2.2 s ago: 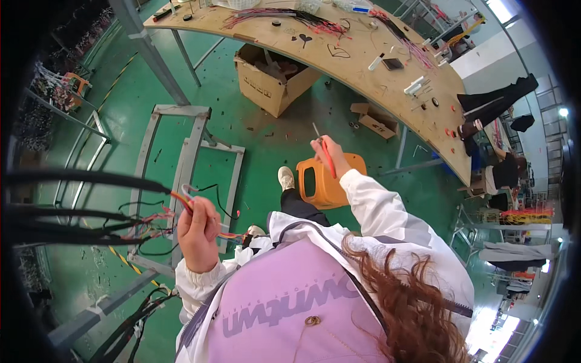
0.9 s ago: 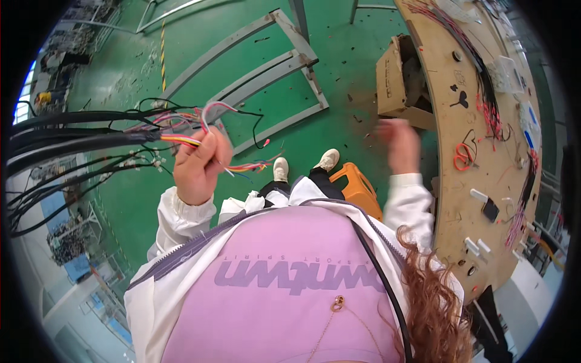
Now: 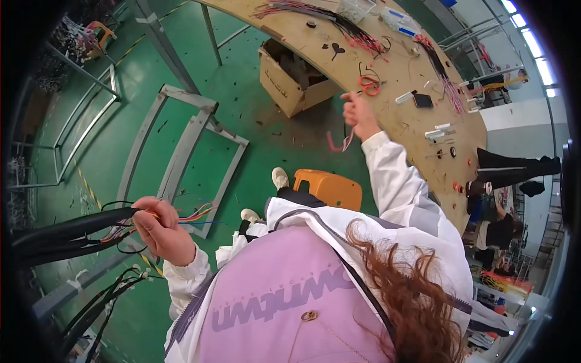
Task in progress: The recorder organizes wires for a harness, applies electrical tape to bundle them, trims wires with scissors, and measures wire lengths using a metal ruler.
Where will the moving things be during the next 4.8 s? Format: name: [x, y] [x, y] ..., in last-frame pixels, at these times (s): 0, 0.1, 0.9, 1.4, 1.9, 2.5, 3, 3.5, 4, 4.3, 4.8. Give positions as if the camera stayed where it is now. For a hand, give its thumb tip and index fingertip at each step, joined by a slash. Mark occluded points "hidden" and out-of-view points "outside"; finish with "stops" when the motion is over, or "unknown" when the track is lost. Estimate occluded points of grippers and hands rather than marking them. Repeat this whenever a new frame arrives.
black-sleeved harness with multicolored wires: [138, 212] [136, 206] [126, 222] [153, 185] [168, 182] [168, 191] [171, 193] [172, 204] [162, 211] stops
short pink and black wire: [346, 138] [357, 118] hidden hidden hidden hidden hidden hidden hidden hidden hidden
left hand: [138, 208]/[156, 207] [134, 205]/[159, 204] [184, 183]/[197, 176] [208, 171]/[225, 169] [222, 191]/[237, 194] [220, 207]/[233, 209] [228, 216]/[239, 218] [243, 224]/[247, 228] [235, 230]/[238, 236] stops
right hand: [352, 91]/[343, 98] [368, 71]/[360, 76] [248, 163]/[239, 155] [253, 179]/[250, 181] [260, 202]/[261, 206] [250, 222]/[252, 225] [253, 237]/[253, 235] [262, 226]/[259, 220] [262, 236]/[259, 229] [261, 235]/[259, 232] [258, 231]/[259, 230]

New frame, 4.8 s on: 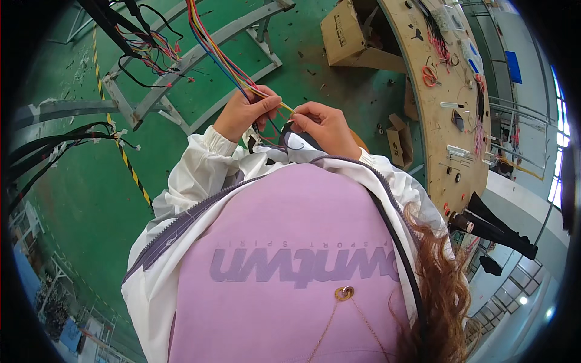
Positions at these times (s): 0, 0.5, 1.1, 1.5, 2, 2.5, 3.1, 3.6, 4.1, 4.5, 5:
left hand: [278, 97]/[276, 106] [281, 98]/[281, 105] [276, 93]/[275, 103] [273, 95]/[271, 104] [278, 100]/[278, 105] [278, 100]/[279, 104] [285, 110]/[286, 111] [286, 108]/[287, 110] [286, 108]/[286, 111] [281, 106]/[280, 107] [266, 98]/[272, 97]

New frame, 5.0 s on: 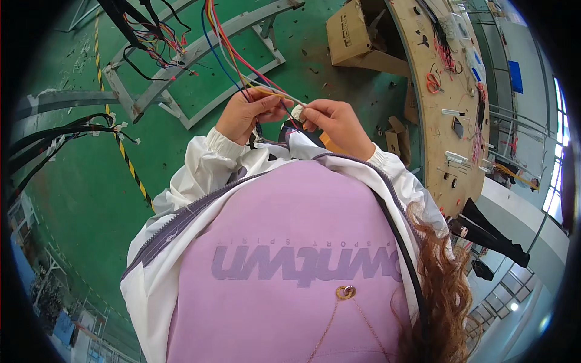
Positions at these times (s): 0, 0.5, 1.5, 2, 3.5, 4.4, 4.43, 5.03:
black-sleeved harness with multicolored wires: [221, 38] [219, 40] [194, 49] [220, 35] [201, 36] [196, 38] [195, 39] [203, 38]
left hand: [276, 98]/[281, 97] [276, 94]/[280, 91] [263, 86]/[269, 84] [249, 91]/[260, 88] [284, 105]/[293, 107] [278, 102]/[293, 92] [279, 105]/[294, 95] [268, 98]/[283, 98]
right hand: [307, 114]/[304, 117] [302, 117]/[297, 127] [302, 111]/[291, 114] [324, 93]/[323, 90] [293, 117]/[285, 127] [290, 114]/[281, 123] [290, 115]/[281, 124] [291, 115]/[290, 125]

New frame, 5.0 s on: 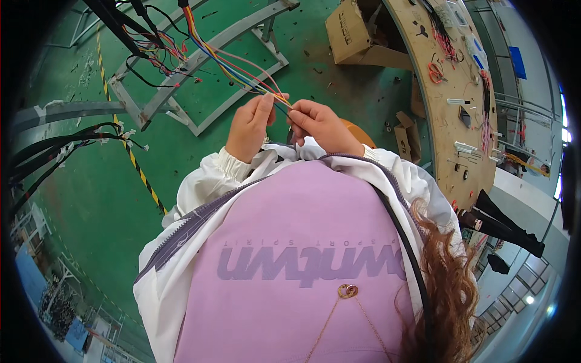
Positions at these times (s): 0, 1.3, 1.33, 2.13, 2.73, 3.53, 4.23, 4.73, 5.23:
black-sleeved harness with multicolored wires: [201, 43] [202, 42] [203, 42] [199, 37] [221, 74] [189, 86] [192, 78] [209, 266] outside
left hand: [268, 95]/[283, 95] [269, 96]/[277, 97] [270, 97]/[277, 98] [257, 94]/[276, 105] [242, 127]/[243, 135] [218, 139]/[224, 146] [225, 185]/[230, 184] unknown
right hand: [292, 111]/[292, 121] [293, 103]/[280, 116] [292, 103]/[281, 117] [278, 114]/[280, 125] [232, 48]/[224, 28] [193, 61]/[194, 68] [219, 182]/[211, 180] [269, 269]/[276, 273] outside

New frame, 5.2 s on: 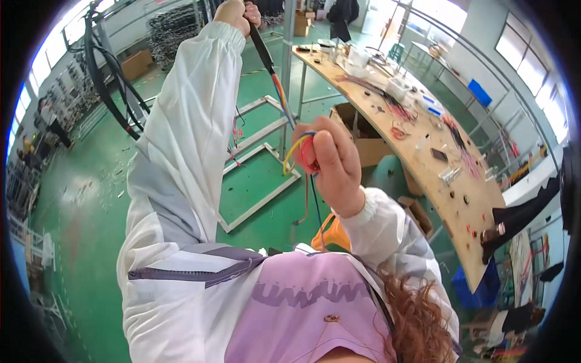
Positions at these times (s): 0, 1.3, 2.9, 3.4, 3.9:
black-sleeved harness with multicolored wires: [278, 86] [265, 102] [308, 101] [303, 107] [291, 102]
left hand: outside/[249, 6] [249, 18]/[258, 31] outside outside outside
right hand: [323, 130]/[311, 152] [303, 154]/[298, 167] [344, 220]/[361, 217] [330, 217]/[345, 213] [368, 185]/[360, 198]

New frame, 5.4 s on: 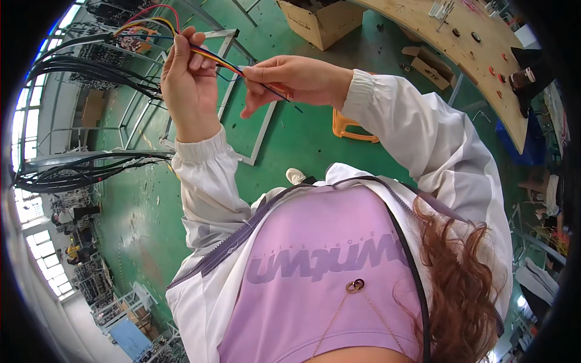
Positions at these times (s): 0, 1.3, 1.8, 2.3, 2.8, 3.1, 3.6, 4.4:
black-sleeved harness with multicolored wires: [136, 25] [117, 159] [124, 157] [130, 142] [140, 132] [139, 132] [136, 122] [133, 111]
left hand: [173, 40]/[188, 30] [141, 187]/[154, 194] [128, 205]/[139, 211] [147, 184]/[159, 185] [142, 164]/[151, 167] [141, 160]/[150, 164] [147, 161]/[159, 166] [161, 155]/[162, 154]
right hand: [248, 64]/[265, 92] [168, 152]/[167, 144] [154, 140]/[152, 137] [143, 149]/[150, 147] [161, 138]/[170, 142] [178, 116]/[178, 125] [179, 114]/[180, 130] [162, 158]/[168, 150]

